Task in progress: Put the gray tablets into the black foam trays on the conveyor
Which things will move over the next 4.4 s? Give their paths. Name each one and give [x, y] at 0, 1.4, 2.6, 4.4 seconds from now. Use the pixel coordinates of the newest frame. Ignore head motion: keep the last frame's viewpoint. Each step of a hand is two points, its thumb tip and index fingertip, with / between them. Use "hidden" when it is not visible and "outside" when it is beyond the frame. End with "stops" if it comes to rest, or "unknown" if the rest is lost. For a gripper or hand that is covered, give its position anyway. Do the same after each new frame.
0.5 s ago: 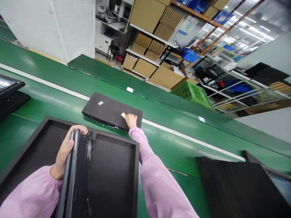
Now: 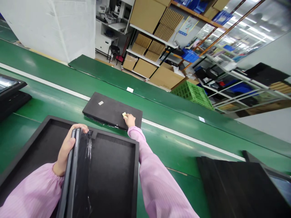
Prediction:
gray tablet in plastic film: [80, 174] [78, 181] [76, 183] hidden
gray tablet: [68, 174] [66, 181] [65, 184] hidden
right hand: [124, 118]/[126, 116] [127, 125]/[130, 123] [129, 125]/[127, 126] outside

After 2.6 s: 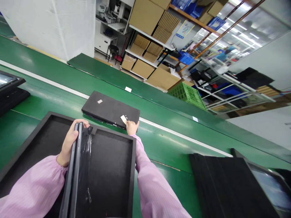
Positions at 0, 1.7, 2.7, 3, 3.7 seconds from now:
gray tablet in plastic film: [80, 171] hidden outside outside outside
gray tablet: [70, 171] hidden [70, 211] [75, 196] [74, 197]
right hand: [127, 123]/[125, 124] outside outside outside outside

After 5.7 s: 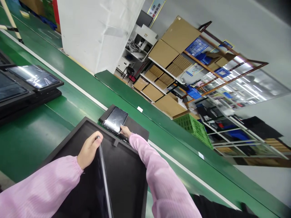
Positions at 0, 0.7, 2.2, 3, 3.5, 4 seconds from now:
gray tablet: [103, 179] outside outside [125, 198] [127, 174] [132, 184]
clear plastic film: hidden hidden hidden [129, 193] [130, 173] [57, 188]
left hand: [100, 136]/[99, 144] [139, 165]/[131, 169] [174, 208]/[139, 213] outside/[101, 195] [101, 213]/[107, 187] outside/[111, 192]
right hand: [118, 123]/[118, 124] outside/[126, 198] outside outside/[132, 202] [144, 200]/[143, 202] outside

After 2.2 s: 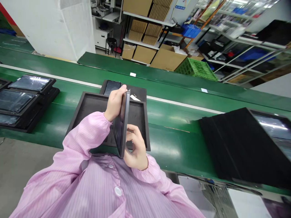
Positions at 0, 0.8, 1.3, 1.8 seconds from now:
gray tablet: [122, 124] [122, 113] [125, 109] [130, 113]
clear plastic film: hidden [124, 110] [126, 108] [83, 124]
left hand: [124, 79]/[121, 102] [104, 120]/[109, 119] [115, 130]/[116, 122] [115, 132]/[119, 123]
right hand: [122, 145]/[123, 145] [135, 120]/[131, 118] [138, 114]/[138, 116] [88, 153]/[92, 154]

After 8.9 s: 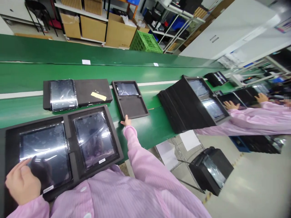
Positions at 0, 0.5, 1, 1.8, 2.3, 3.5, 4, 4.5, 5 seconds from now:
left hand: [27, 166]/[31, 159] [26, 167]/[33, 159] [34, 174]/[24, 168] [31, 195]/[4, 196] [28, 199]/[4, 195] [84, 166]/[87, 155] unknown

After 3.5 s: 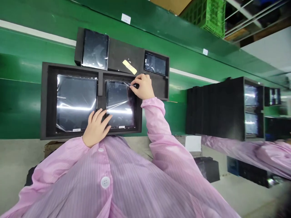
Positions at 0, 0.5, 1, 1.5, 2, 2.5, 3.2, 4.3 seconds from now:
gray tablet with white label: [76, 103] [76, 103] [76, 103] [76, 103] [76, 103] [77, 108] [78, 115] [112, 79]
gray tablet with white label: [121, 105] [121, 105] [121, 105] [122, 104] [125, 105] [77, 106] [80, 104] [112, 92]
right hand: [131, 87]/[130, 86] [79, 133]/[81, 131] [118, 94]/[117, 93] [138, 112]/[136, 110] [133, 113]/[136, 109] [89, 109]/[97, 112] [90, 108]/[98, 111] [125, 94]/[128, 91]

